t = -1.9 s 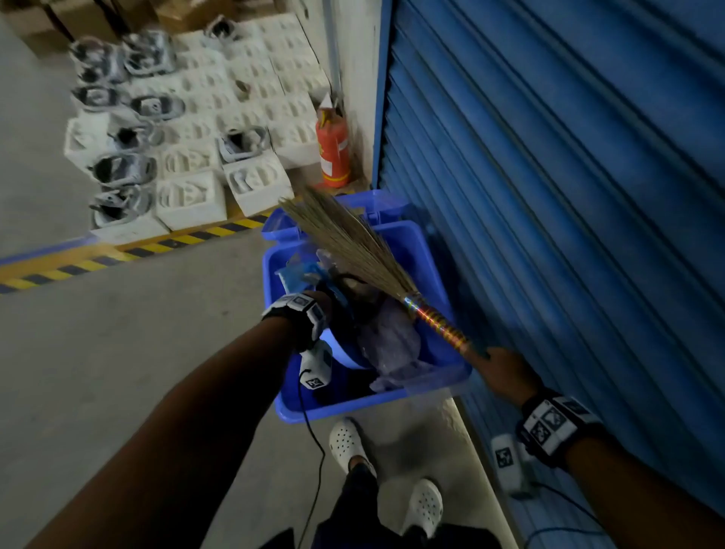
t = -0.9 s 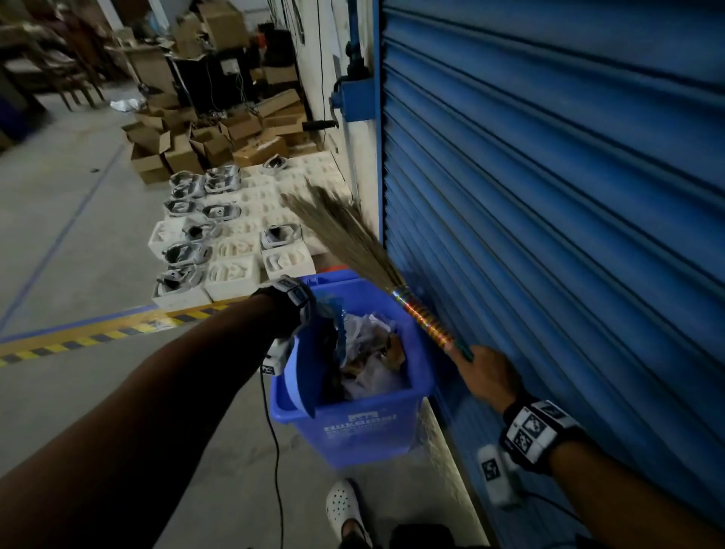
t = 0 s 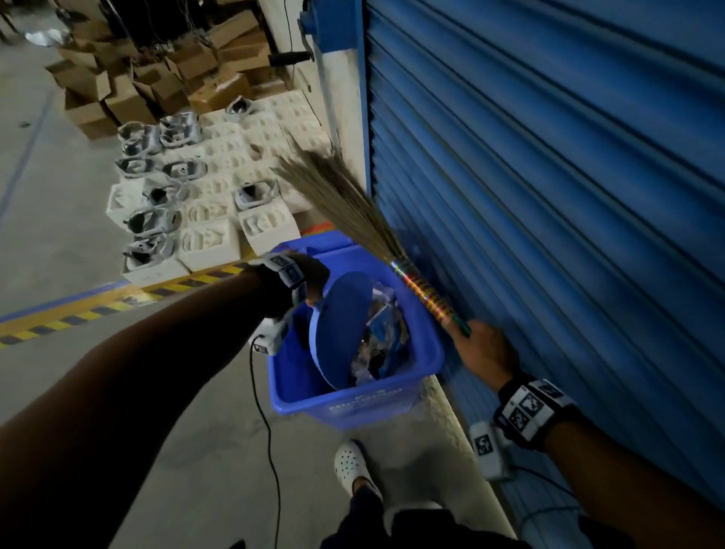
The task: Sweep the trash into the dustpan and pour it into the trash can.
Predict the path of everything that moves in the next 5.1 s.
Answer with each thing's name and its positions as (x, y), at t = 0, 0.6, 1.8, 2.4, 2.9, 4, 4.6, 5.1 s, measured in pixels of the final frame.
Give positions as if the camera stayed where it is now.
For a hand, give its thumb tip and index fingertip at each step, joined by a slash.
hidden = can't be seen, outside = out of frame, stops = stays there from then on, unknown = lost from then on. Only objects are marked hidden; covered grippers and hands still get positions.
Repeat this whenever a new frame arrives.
grass broom with colorful handle: (399, 263) (397, 278) (303, 278) outside hidden hidden hidden hidden
blue plastic dustpan: (340, 328) hidden (258, 345) outside hidden hidden hidden hidden
left hand: (327, 305)/(306, 295) (361, 357)/(363, 347) (263, 413)/(257, 419) outside unknown
right hand: (447, 320)/(463, 337) (426, 319)/(441, 355) (360, 318)/(364, 327) outside unknown

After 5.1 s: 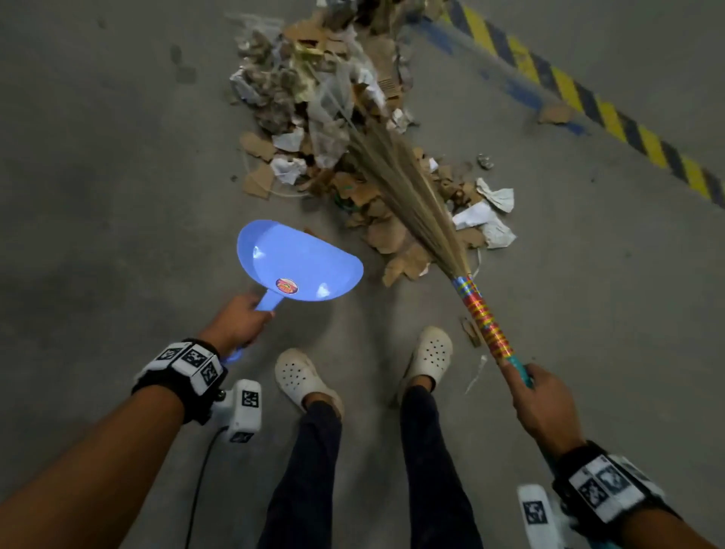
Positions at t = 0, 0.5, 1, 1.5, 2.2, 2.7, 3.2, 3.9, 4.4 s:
grass broom with colorful handle: (462, 281) (521, 274) (443, 237) (435, 233) (434, 248) (482, 265) (441, 274) (429, 262) (420, 263)
blue plastic dustpan: (298, 264) (306, 240) (278, 272) (293, 263) (358, 229) (337, 305) (370, 295) (342, 258) (349, 257)
bunch of brown cardboard scraps: (387, 221) (387, 221) (363, 225) (361, 225) (357, 219) (342, 293) (369, 287) (346, 251) (349, 251)
left hand: (271, 312)/(270, 317) (250, 267)/(252, 254) (241, 310)/(235, 303) (258, 289)/(253, 285) (336, 266)/(325, 268) (307, 348)/(299, 338) (353, 331)/(345, 332) (322, 294)/(313, 293) (326, 294)/(318, 288)
right hand: (506, 360)/(518, 393) (529, 322)/(529, 354) (465, 297)/(467, 319) (456, 277)/(458, 295) (461, 298)/(463, 322) (509, 309)/(510, 339) (472, 317)/(478, 336) (459, 300)/(461, 324) (462, 299)/(467, 327)

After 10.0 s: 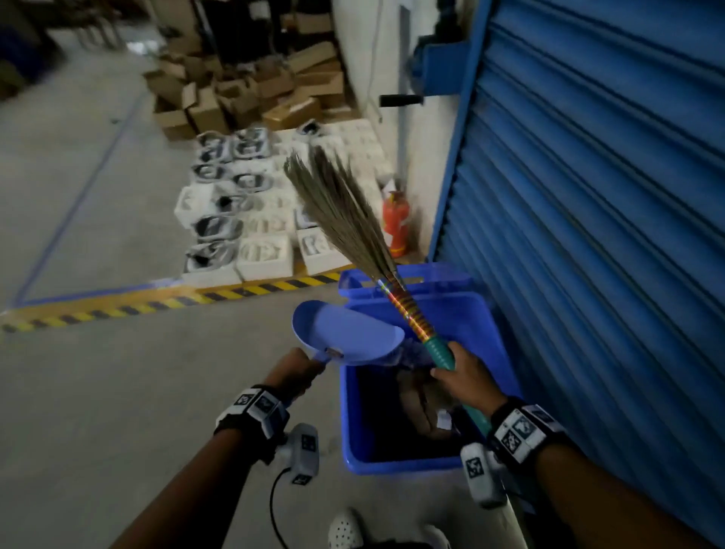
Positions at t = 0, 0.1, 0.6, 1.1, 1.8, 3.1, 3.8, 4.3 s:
grass broom with colorful handle: (389, 284) (371, 287) (236, 419) outside hidden hidden hidden hidden
blue plastic dustpan: (347, 334) (326, 338) (184, 541) outside hidden hidden hidden hidden
left hand: (329, 359)/(311, 374) (314, 364)/(293, 387) outside outside unknown
right hand: (432, 373)/(442, 361) (417, 370)/(428, 356) (333, 460)/(341, 439) outside unknown

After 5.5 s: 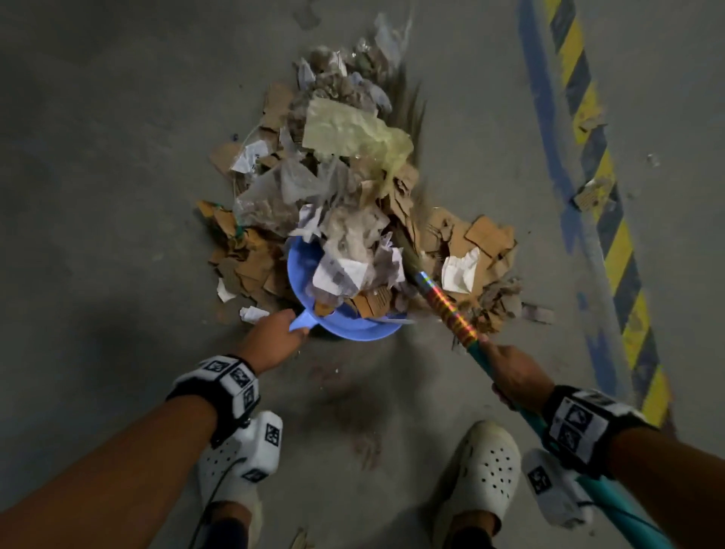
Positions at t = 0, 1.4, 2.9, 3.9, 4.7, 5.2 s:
bunch of crumpled plastic and paper trash: (346, 221) outside hidden hidden hidden hidden

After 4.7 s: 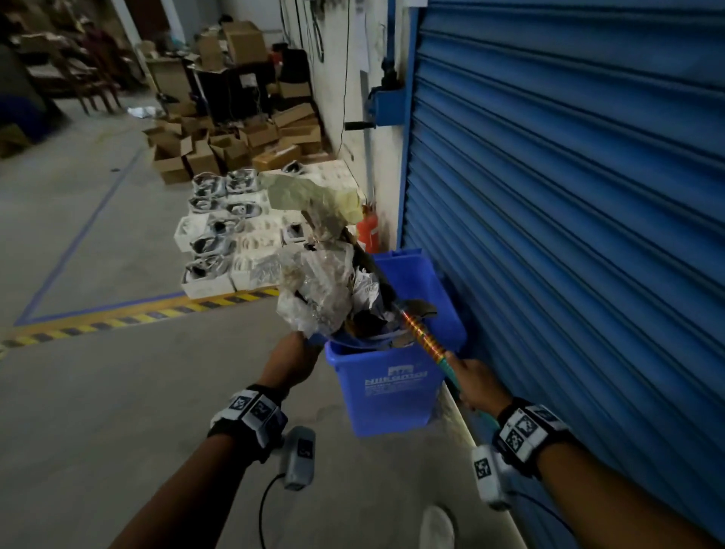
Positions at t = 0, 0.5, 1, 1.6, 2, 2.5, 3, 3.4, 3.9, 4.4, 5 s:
grass broom with colorful handle: (400, 310) (427, 291) (430, 287) (419, 294) (345, 357) outside outside outside outside hidden hidden
blue plastic dustpan: (357, 324) (388, 315) (371, 312) (339, 298) (266, 406) outside outside hidden hidden hidden hidden
bunch of crumpled plastic and paper trash: (323, 277) (361, 299) (377, 311) (377, 311) (377, 311) hidden hidden hidden hidden hidden hidden
left hand: (324, 337)/(316, 342) (367, 312)/(356, 316) (357, 308)/(349, 310) (327, 309)/(317, 325) (266, 441)/(255, 488) outside outside unknown
right hand: (451, 353)/(453, 379) (473, 308)/(475, 324) (473, 309)/(482, 330) (464, 333)/(473, 357) (403, 387)/(415, 414) outside outside outside outside unknown

